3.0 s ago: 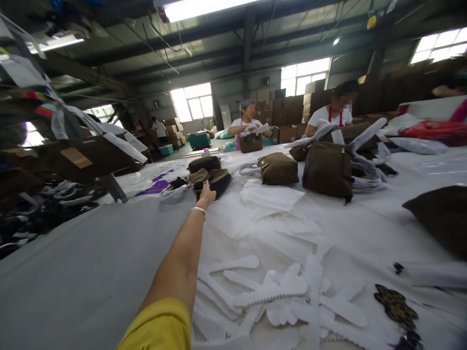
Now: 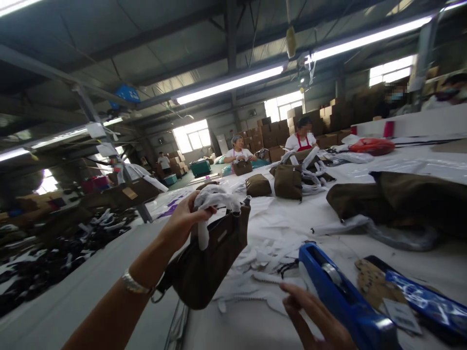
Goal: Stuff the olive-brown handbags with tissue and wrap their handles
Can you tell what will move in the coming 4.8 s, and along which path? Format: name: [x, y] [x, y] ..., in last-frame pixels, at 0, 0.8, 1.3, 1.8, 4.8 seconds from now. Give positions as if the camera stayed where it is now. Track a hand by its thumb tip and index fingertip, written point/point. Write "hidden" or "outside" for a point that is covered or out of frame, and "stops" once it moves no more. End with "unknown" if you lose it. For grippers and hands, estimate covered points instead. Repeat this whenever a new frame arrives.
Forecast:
olive-brown handbag with leopard charm: [210, 258] outside outside outside outside
left hand: [214, 216]/[214, 201] outside [197, 332]/[196, 309] [184, 295]/[203, 302] [171, 278]/[176, 284]

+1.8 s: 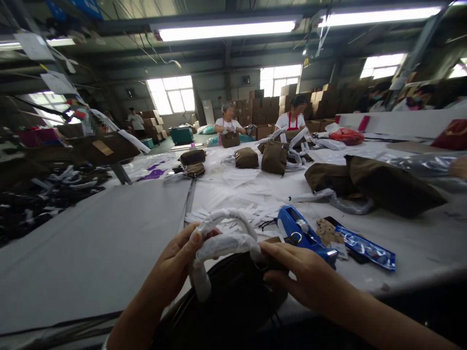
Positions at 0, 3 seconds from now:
olive-brown handbag with leopard charm: [230, 297] [248, 272]
left hand: [200, 230]/[215, 237] [170, 227]/[175, 232]
right hand: [271, 268]/[258, 246] [275, 302]/[268, 311]

